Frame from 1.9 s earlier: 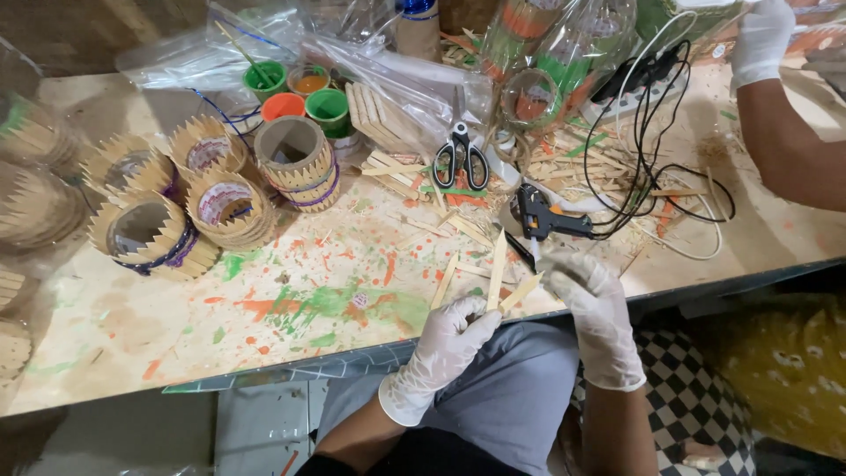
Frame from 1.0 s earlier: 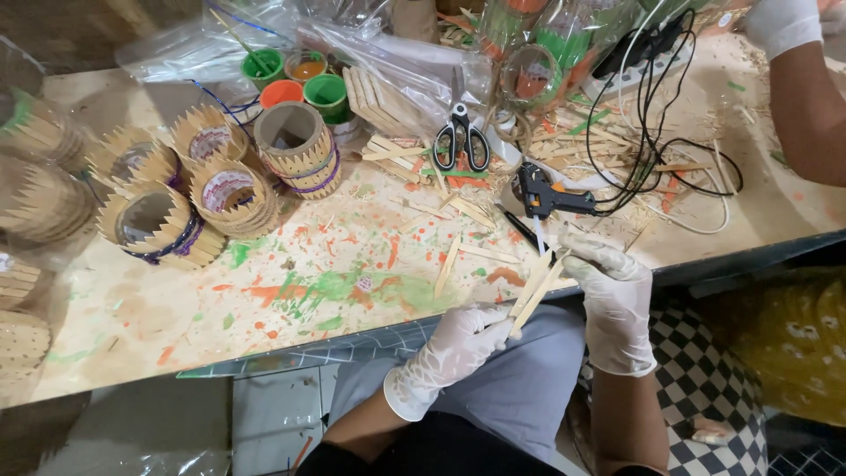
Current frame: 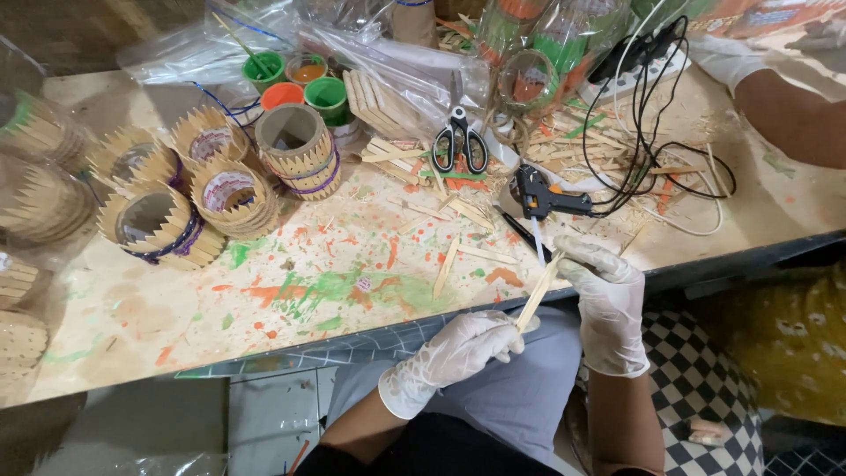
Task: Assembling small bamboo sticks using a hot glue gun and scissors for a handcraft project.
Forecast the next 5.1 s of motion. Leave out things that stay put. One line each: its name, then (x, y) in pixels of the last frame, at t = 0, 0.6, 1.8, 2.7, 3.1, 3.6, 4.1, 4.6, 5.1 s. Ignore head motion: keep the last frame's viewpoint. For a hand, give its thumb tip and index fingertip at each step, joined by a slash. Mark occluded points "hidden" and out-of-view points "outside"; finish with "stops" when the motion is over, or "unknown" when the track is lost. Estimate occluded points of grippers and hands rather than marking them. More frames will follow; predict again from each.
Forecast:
pointed flat bamboo stick: (537, 295) (533, 296) (520, 332) (485, 275) (507, 285) (509, 302) (496, 302) (490, 265) (490, 257)
black hot glue gun: (545, 197) (545, 197) (545, 197) (547, 191) (544, 229) (533, 229) (538, 228) (536, 183) (538, 186)
left hand: (524, 334)/(531, 349) (520, 337)/(525, 342) (499, 353)/(500, 353) (471, 297)/(464, 291) (491, 302)/(493, 290) (492, 321)/(491, 305) (477, 322)/(475, 309) (476, 297)/(473, 294) (486, 287)/(483, 289)
right hand: (552, 263)/(565, 239) (547, 265)/(558, 245) (570, 280)/(571, 236) (561, 221)/(554, 181) (570, 228)/(568, 198) (557, 221)/(553, 191) (566, 224)/(561, 192) (555, 203)/(555, 174) (548, 251)/(545, 231)

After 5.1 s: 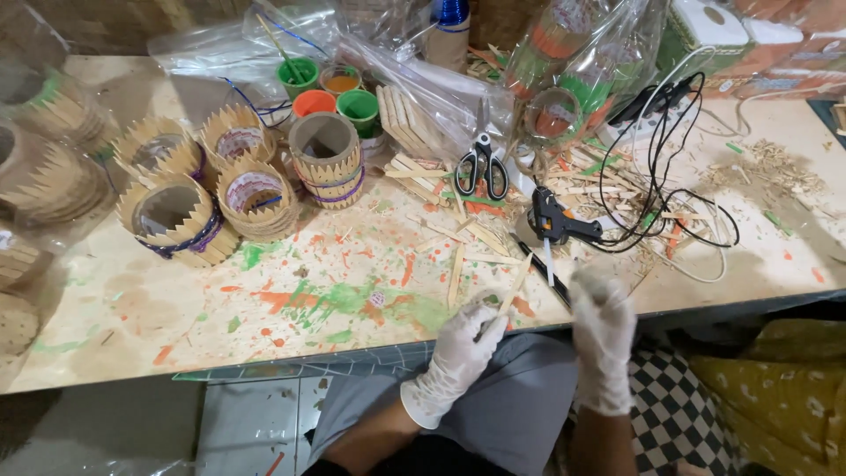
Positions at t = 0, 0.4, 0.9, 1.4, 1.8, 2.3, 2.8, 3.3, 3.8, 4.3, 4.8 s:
pointed flat bamboo stick: (514, 287) (534, 299) (517, 276) (505, 281) (503, 281) (503, 280) (505, 279) (510, 280) (510, 283) stops
left hand: (508, 317)/(504, 319) (512, 328)/(502, 293) (492, 300)/(480, 262) (487, 307)/(470, 266) (486, 304)/(469, 264) (489, 308)/(473, 268) (504, 308)/(496, 269) (509, 292)/(509, 264) (505, 291)/(508, 263) (501, 295)/(506, 269) (472, 270)/(466, 236)
right hand: (571, 287)/(570, 267) (524, 316)/(534, 300) (514, 299)/(528, 283) (507, 302)/(520, 286) (505, 302)/(516, 287) (501, 295)/(514, 290) (506, 298)/(515, 296) (509, 300)/(519, 305) (511, 321)/(514, 309) stops

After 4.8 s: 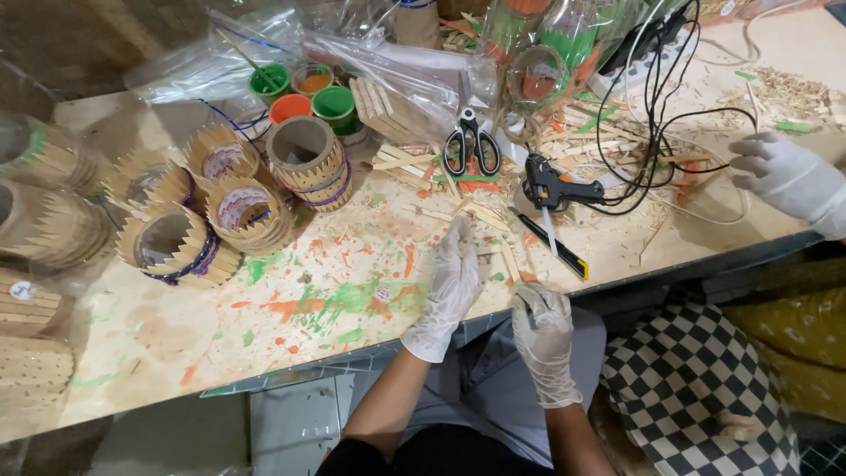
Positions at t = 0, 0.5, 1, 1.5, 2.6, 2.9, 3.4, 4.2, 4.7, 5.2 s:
pointed flat bamboo stick: (512, 266) (513, 274) (513, 274) (513, 274) (489, 244) (494, 244) stops
left hand: (471, 252)/(461, 219) (351, 268)/(350, 264) (97, 408)/(66, 410) (407, 271)/(398, 241) (458, 283)/(445, 245) (468, 280)/(443, 243) (468, 279)/(446, 243) (467, 279)/(446, 244) (472, 276)/(445, 244) (454, 259)/(438, 234)
right hand: (513, 296)/(517, 287) (530, 301)/(534, 286) (534, 306)/(554, 279) (507, 343)/(518, 324) (496, 282)/(495, 255) (499, 281)/(502, 254) (501, 267)/(503, 251) (504, 267)/(504, 254) (501, 271)/(501, 257) (506, 266)/(507, 251)

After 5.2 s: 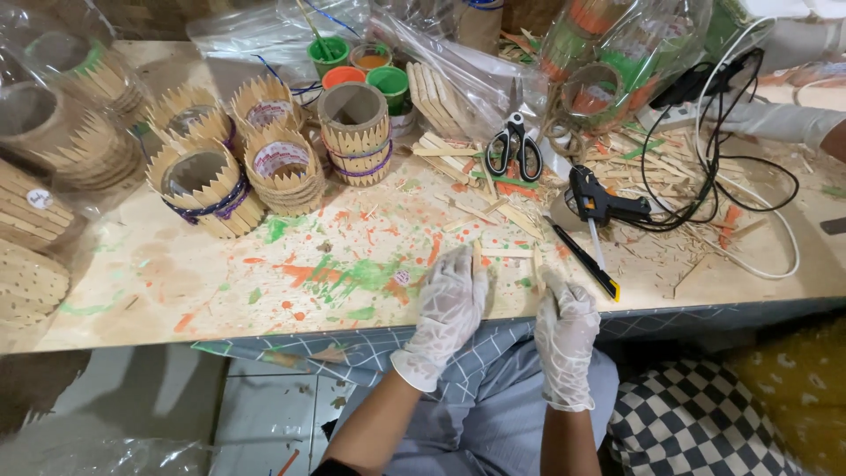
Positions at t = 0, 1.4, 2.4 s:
right hand: (541, 291)/(544, 276) (541, 272)/(552, 265) (548, 297)/(563, 260)

